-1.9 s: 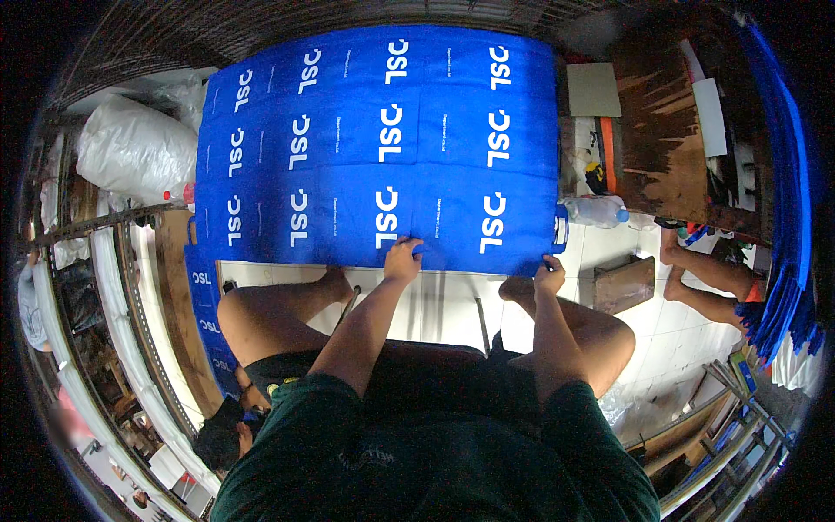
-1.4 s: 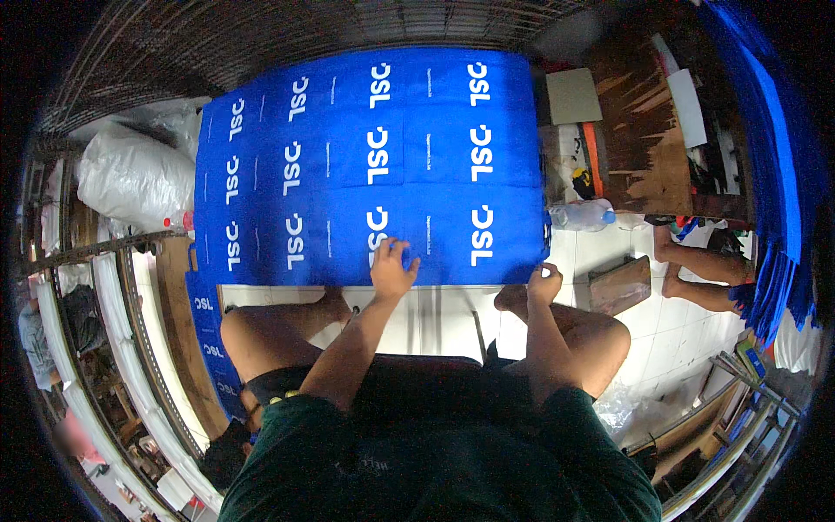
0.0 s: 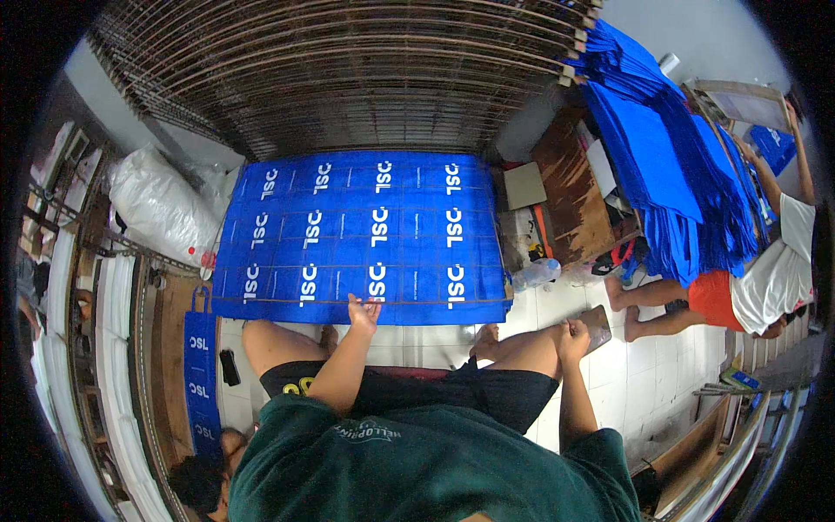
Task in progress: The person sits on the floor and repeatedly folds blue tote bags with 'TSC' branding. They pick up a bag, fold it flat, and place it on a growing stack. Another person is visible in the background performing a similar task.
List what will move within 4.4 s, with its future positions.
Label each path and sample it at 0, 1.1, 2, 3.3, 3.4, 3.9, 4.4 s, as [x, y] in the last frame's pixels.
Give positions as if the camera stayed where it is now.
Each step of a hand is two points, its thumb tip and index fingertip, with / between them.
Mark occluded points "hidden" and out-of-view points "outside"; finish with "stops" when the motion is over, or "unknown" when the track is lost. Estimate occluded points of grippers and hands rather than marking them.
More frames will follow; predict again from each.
left hand: [347, 292]/[360, 299] [417, 310]/[417, 306] [360, 357]/[353, 338] [365, 338]/[357, 321] [364, 339]/[356, 322] [361, 341]/[354, 325] [348, 346]/[341, 330]
right hand: [566, 324]/[569, 324] [559, 317]/[563, 319] [545, 319]/[550, 318] [545, 314]/[550, 313] [545, 315]/[550, 313] [540, 315]/[547, 315] [545, 305]/[549, 304]

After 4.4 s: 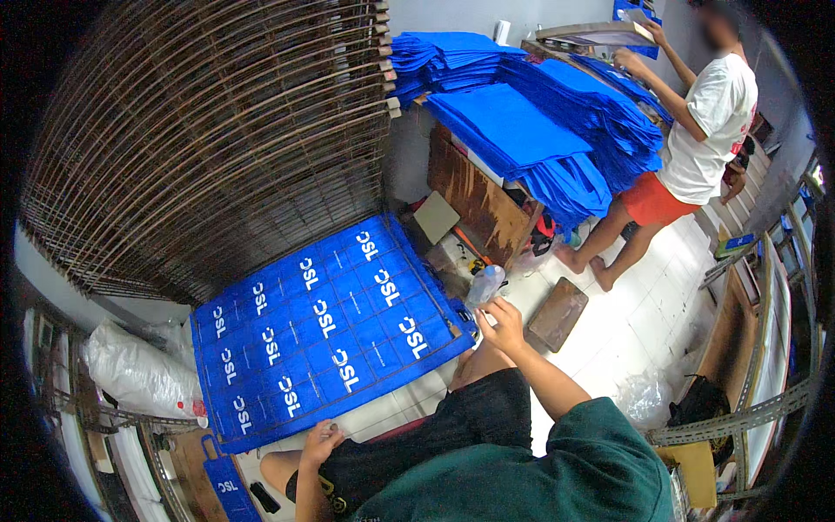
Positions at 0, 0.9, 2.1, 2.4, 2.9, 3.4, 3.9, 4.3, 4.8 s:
blue printed tote bag: hidden [525, 78] [384, 242] [340, 302] [239, 365] [285, 365] [210, 317] [228, 313] [226, 317]
left hand: [341, 433]/[330, 423] [330, 432]/[321, 426] [365, 274]/[398, 271] [312, 313]/[312, 304] [243, 398]/[230, 383] [228, 399]/[217, 389] [217, 369]/[217, 375] [226, 345]/[223, 347] [228, 344]/[226, 345]
right hand: [481, 312]/[484, 309] [600, 98]/[603, 82] [434, 264]/[411, 250] [395, 421]/[390, 402] [359, 348]/[338, 376] [315, 339]/[316, 334] [239, 322]/[241, 317] [251, 315]/[254, 308] [254, 321]/[257, 313]

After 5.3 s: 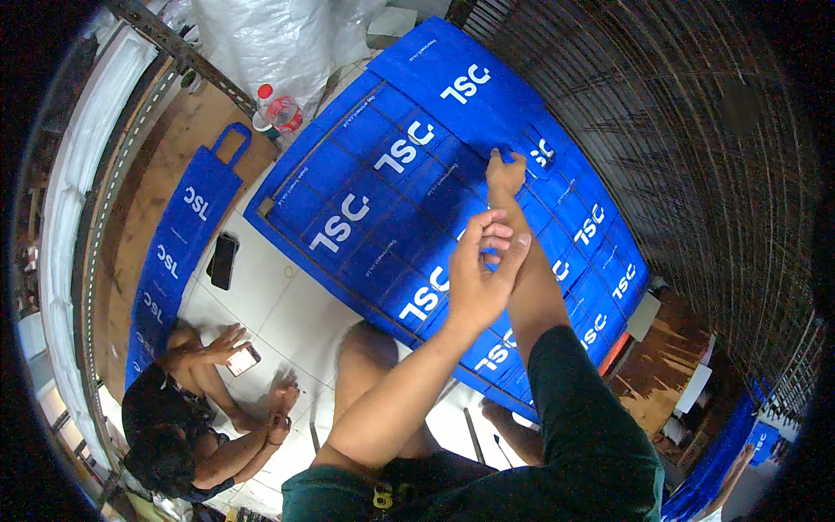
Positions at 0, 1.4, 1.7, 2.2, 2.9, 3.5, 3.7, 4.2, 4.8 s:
blue printed tote bag: hidden hidden [722, 503] [714, 485] [682, 520] [574, 428] [576, 330] [553, 164] [536, 155]
left hand: [523, 240]/[504, 216] [406, 276]/[400, 246] [466, 355]/[469, 333] [487, 416]/[481, 390] [564, 503]/[566, 509] [498, 386]/[499, 333] [511, 284]/[515, 236] [479, 141]/[472, 122] [457, 128]/[455, 112]
right hand: [497, 155]/[514, 156] outside/[695, 514] outside/[697, 501] [703, 518]/[709, 509] outside/[697, 519] [644, 424]/[628, 421] [637, 347]/[629, 342] [611, 240]/[616, 239] [593, 236]/[602, 235]

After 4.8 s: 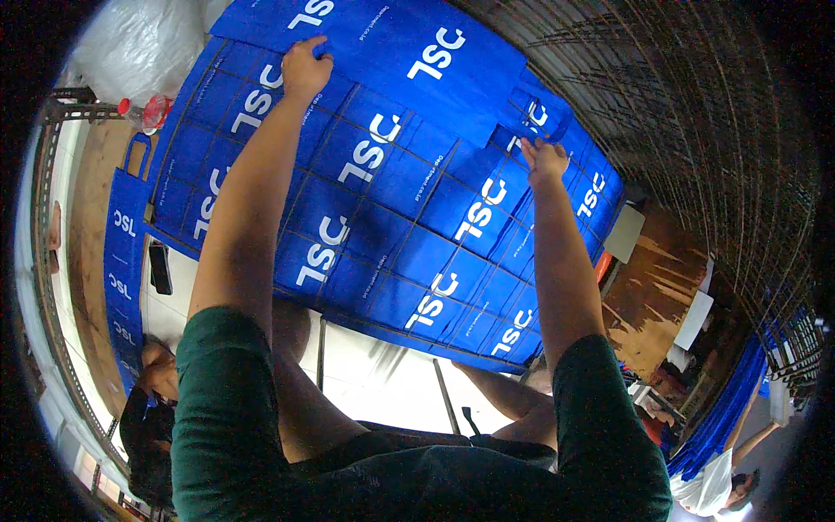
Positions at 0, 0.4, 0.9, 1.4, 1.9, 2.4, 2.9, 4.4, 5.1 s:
left hand: [328, 55]/[323, 38] [310, 101]/[316, 74] [209, 343]/[200, 325] [309, 496]/[303, 488] [437, 417]/[445, 391] [427, 406]/[431, 375] [429, 406]/[435, 377] [410, 397]/[405, 367] [447, 415]/[446, 394]
right hand: [540, 145]/[553, 143] [522, 157]/[540, 154] [493, 427]/[481, 415] [483, 461]/[484, 444] [495, 404]/[502, 393] [490, 391]/[497, 374] [493, 414]/[503, 400] [711, 456]/[710, 457] [729, 467]/[732, 467]

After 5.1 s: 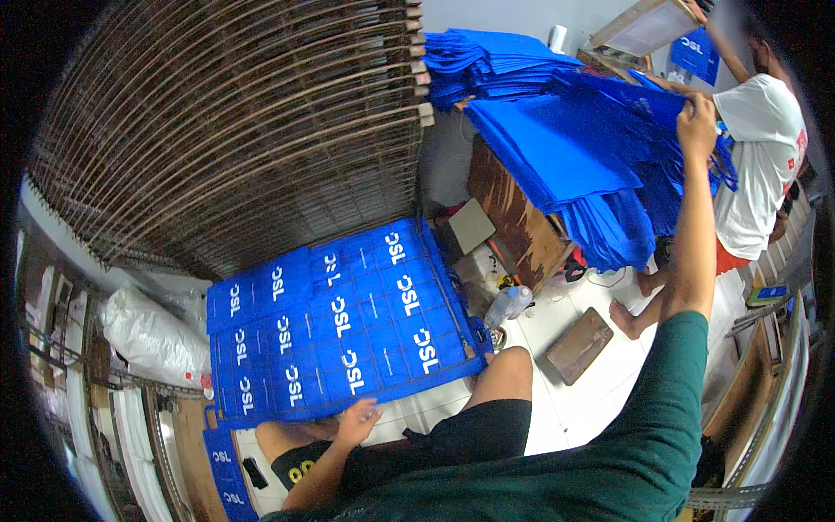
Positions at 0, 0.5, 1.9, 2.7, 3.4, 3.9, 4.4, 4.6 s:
blue printed tote bag: [620, 94] [613, 216] [359, 330] [337, 269] [331, 269] [323, 268] stops
left hand: [380, 414]/[374, 404] [387, 305]/[459, 317] [295, 337]/[296, 318] [301, 302]/[297, 296] [301, 302]/[295, 297] [305, 335]/[300, 326] [325, 373]/[313, 351] [342, 396]/[331, 372]
right hand: [689, 103]/[691, 95] [698, 219]/[692, 178] [414, 307]/[403, 292] [380, 271]/[384, 248] [387, 257]/[399, 253] [437, 287]/[448, 277] [619, 172]/[634, 162] [699, 150]/[710, 149]

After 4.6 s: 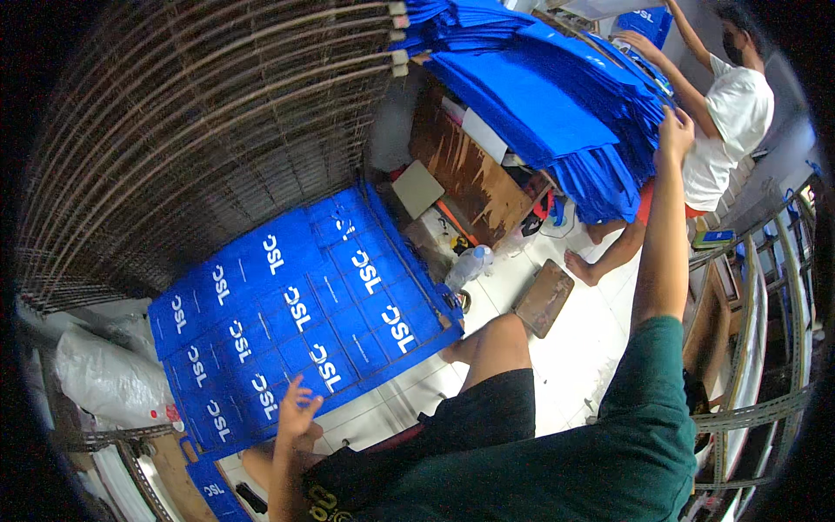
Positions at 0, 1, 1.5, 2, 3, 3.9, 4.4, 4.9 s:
blue printed tote bag: [600, 65] [555, 109] [388, 383] [325, 384] [328, 263] [336, 224] [338, 224] [327, 225]
left hand: [321, 402]/[300, 378] [374, 351]/[372, 322] [350, 412]/[395, 384] [330, 411]/[315, 389] [299, 297]/[282, 283] [356, 367]/[345, 359] [361, 367]/[350, 359] [364, 368]/[351, 354]
right hand: [668, 106]/[677, 106] [623, 94]/[618, 78] [483, 281]/[468, 280] [453, 368]/[397, 410] [417, 239]/[414, 233] [397, 215]/[400, 210] [399, 214]/[405, 211] [400, 225]/[410, 213]

